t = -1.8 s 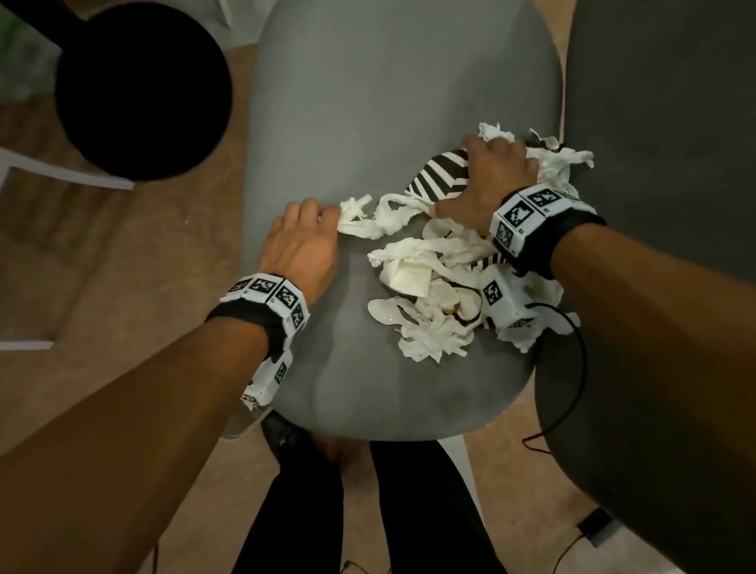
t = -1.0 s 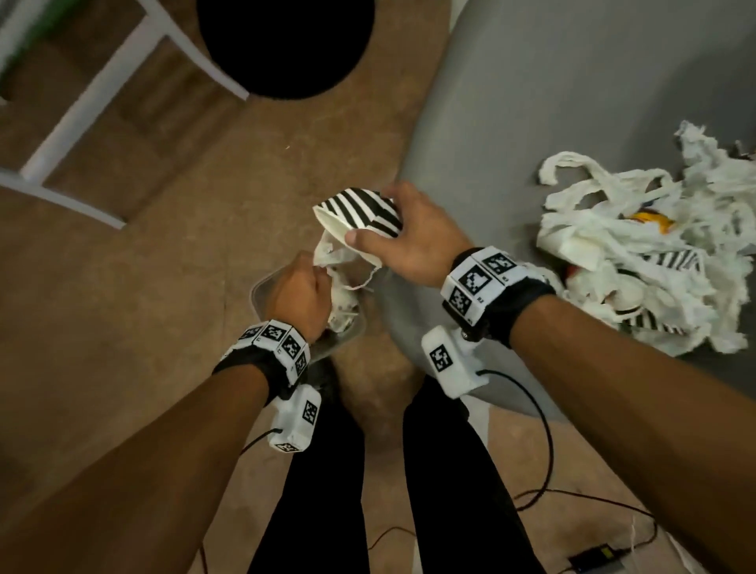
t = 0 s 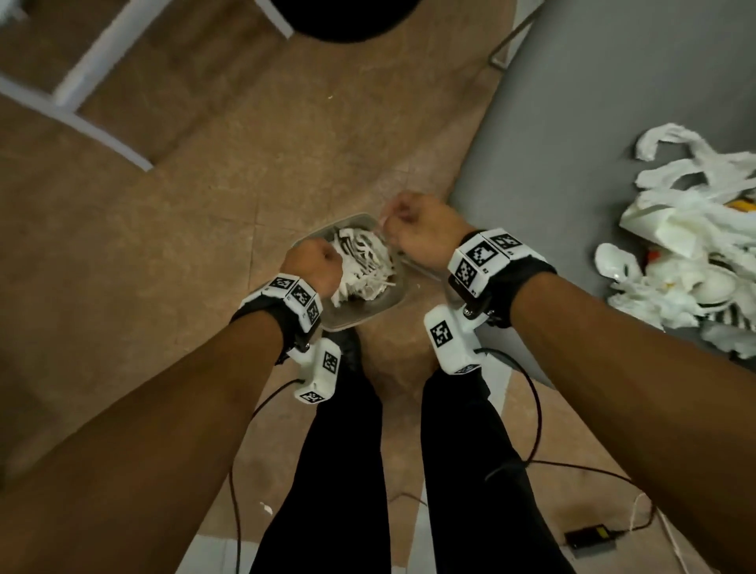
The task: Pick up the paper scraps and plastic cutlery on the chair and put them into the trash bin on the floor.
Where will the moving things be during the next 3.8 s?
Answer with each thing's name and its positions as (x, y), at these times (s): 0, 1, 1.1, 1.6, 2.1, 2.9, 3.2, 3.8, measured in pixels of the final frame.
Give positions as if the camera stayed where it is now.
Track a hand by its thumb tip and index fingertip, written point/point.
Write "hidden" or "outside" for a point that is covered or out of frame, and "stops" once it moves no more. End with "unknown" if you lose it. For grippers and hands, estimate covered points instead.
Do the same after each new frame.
white paper scrap and tissue bunch: (667, 213) (709, 186) (697, 182) (674, 172) (661, 176) (389, 234) (315, 269) (344, 266)
white plastic spoon: hidden hidden hidden (696, 177) (693, 125) (413, 200) (324, 244) hidden
left hand: (334, 251)/(338, 265) (660, 189)/(671, 167) (654, 173)/(653, 170) (644, 138)/(633, 130) (621, 208)/(627, 149) (382, 234)/(385, 219) (307, 270)/(308, 256) (327, 273)/(329, 260)
right hand: (381, 222)/(380, 223) outside (722, 198)/(723, 144) (721, 164)/(709, 160) (722, 125)/(708, 115) (421, 201)/(415, 197) (328, 245)/(329, 244) (365, 262)/(357, 253)

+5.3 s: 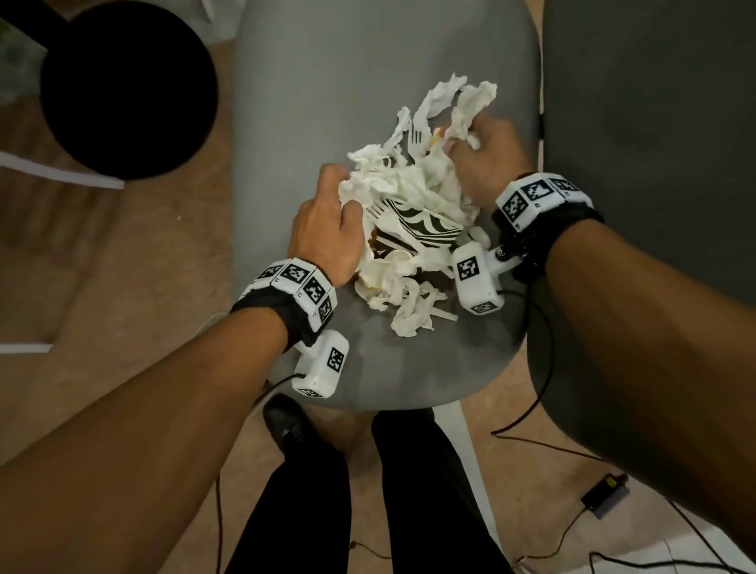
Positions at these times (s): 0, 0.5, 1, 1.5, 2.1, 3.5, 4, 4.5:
large wad of white tissue: (408, 183) (338, 218) (189, 271) (189, 373) (204, 381) hidden hidden hidden
crushed yellow paper cup: hidden hidden (352, 224) (352, 224) (352, 224) (254, 277) (177, 390) (179, 390)
crushed red paper cup: hidden (471, 149) (471, 149) (471, 149) (471, 149) (356, 120) (189, 357) (211, 379)
zebra-patterned cup, tissue and fork bunch: (411, 260) (414, 278) stops
left hand: (345, 201)/(352, 183) (285, 232)/(305, 217) (218, 298)/(227, 295) (189, 390)/(187, 365) (166, 377)/(171, 361) (258, 273)/(271, 243) (181, 391)/(185, 367) (177, 407)/(179, 386)
right hand: (450, 139)/(443, 131) (366, 237)/(368, 218) (174, 286)/(209, 301) (186, 382)/(193, 358) (183, 354)/(184, 337) (340, 132)/(359, 114) (188, 373)/(205, 360) (209, 394)/(225, 356)

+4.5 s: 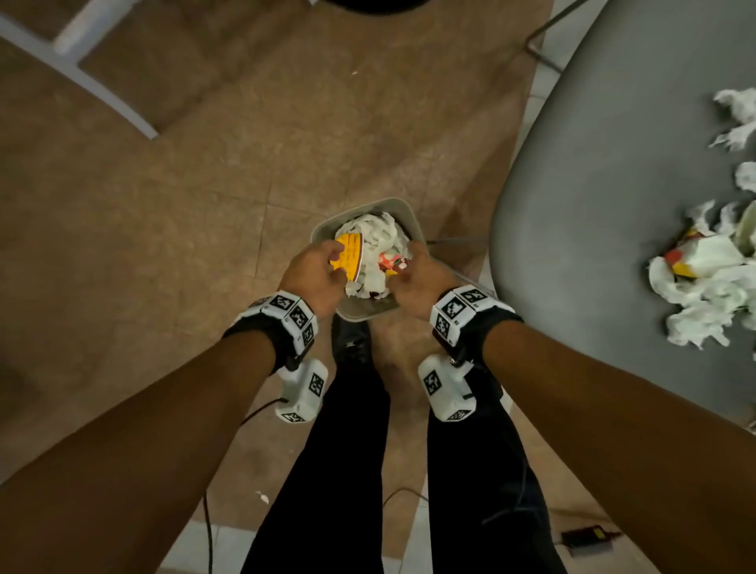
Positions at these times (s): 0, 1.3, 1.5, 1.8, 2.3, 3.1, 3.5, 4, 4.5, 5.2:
white tissue strips with plastic fork: hidden outside (744, 149) (730, 135) (685, 132) (328, 269) (369, 246) (386, 252) hidden hidden
flattened white paper cup: outside outside outside outside outside (370, 241) hidden hidden hidden hidden
small white tissue piece: hidden outside outside outside (690, 80) (690, 80) (690, 80) (686, 92) (456, 188) hidden
left hand: (339, 272)/(343, 250) outside outside (732, 111)/outside (676, 112)/(717, 107) (305, 269)/(319, 258) (369, 268)/(361, 243) (365, 248)/(368, 236) (393, 232)/(402, 231) (441, 206)/(450, 207)
right hand: (389, 278)/(407, 247) outside outside outside outside (387, 246)/(389, 238) (410, 227)/(402, 218) (635, 112)/(631, 87) (461, 196)/(440, 185) (493, 185)/(478, 161)

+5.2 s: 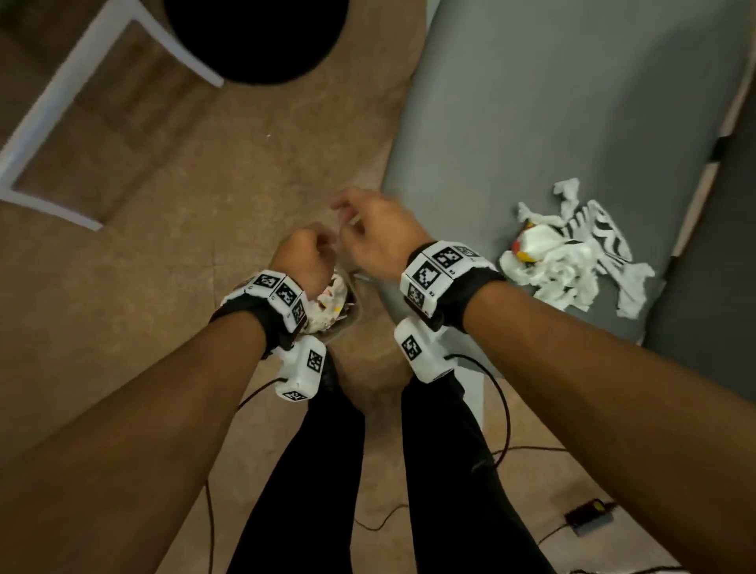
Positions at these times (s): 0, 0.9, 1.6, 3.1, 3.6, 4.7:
zebra-patterned cup, tissue and fork bunch: (567, 254) (545, 246) (506, 219) (308, 286) (321, 290) (321, 290)
white plastic spoon and tissue scraps: hidden (530, 273) (530, 273) (530, 273) (530, 273) (507, 253)
left hand: (326, 246)/(337, 244) (535, 246)/(525, 212) (506, 214)/(484, 186) (293, 299)/(286, 289) (321, 256)/(325, 247) (501, 267)/(504, 256)
right hand: (344, 226)/(334, 209) (584, 234)/(590, 217) (535, 219)/(542, 177) (311, 298)/(322, 262) (334, 250)/(323, 241) (519, 282)/(506, 244)

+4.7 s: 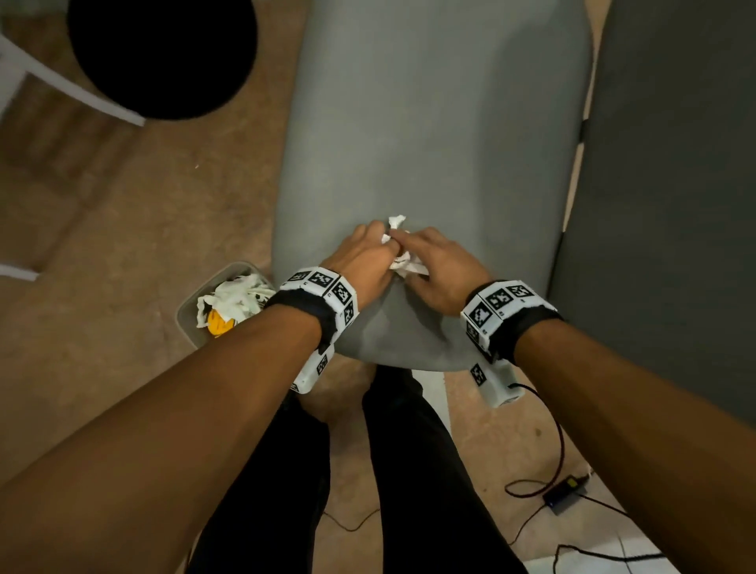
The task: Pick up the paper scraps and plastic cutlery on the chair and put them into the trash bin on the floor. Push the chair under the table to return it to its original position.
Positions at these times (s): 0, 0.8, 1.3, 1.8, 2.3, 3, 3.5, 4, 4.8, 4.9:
white plastic spoon and tissue scraps: (402, 251) (238, 314) (241, 301) (252, 298) (245, 305) (245, 305) (245, 305) (245, 305) hidden hidden
left hand: (391, 265)/(395, 254) (220, 344)/(213, 301) (205, 351)/(186, 316) (216, 356)/(194, 318) (204, 368)/(198, 337) outside outside outside outside outside
right hand: (406, 277)/(391, 243) (238, 337)/(247, 303) (238, 347)/(236, 328) (251, 350)/(254, 325) (228, 343)/(223, 323) (435, 543)/(442, 505) outside outside outside outside

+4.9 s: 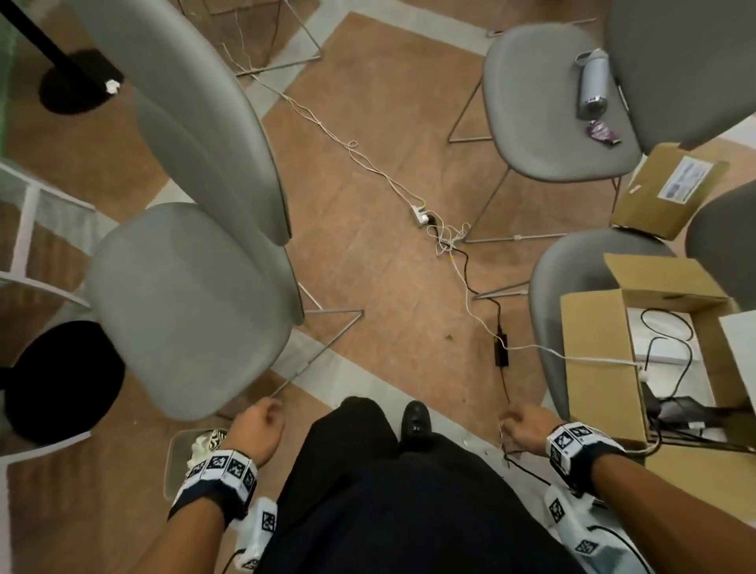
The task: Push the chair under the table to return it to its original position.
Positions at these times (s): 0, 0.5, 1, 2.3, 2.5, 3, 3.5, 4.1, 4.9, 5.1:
grey padded chair: (207, 254) (190, 215) (179, 187) (176, 181) (164, 183) (151, 201) (135, 202) (69, 232) outside outside
left hand: (277, 417)/(282, 407) (237, 164)/(237, 165) (235, 54)/(213, 94) (201, 29)/(208, 97) (188, 60)/(190, 130) (125, 188)/(162, 214) (110, 193)/(141, 209) outside/(19, 252) outside outside
right hand: (502, 425)/(499, 431) (466, 274)/(468, 282) (332, 115)/(324, 121) (117, 9)/(153, 21) (116, 19)/(153, 39) (108, 38)/(150, 51) (97, 40)/(131, 41) (8, 78)/(45, 70) outside outside

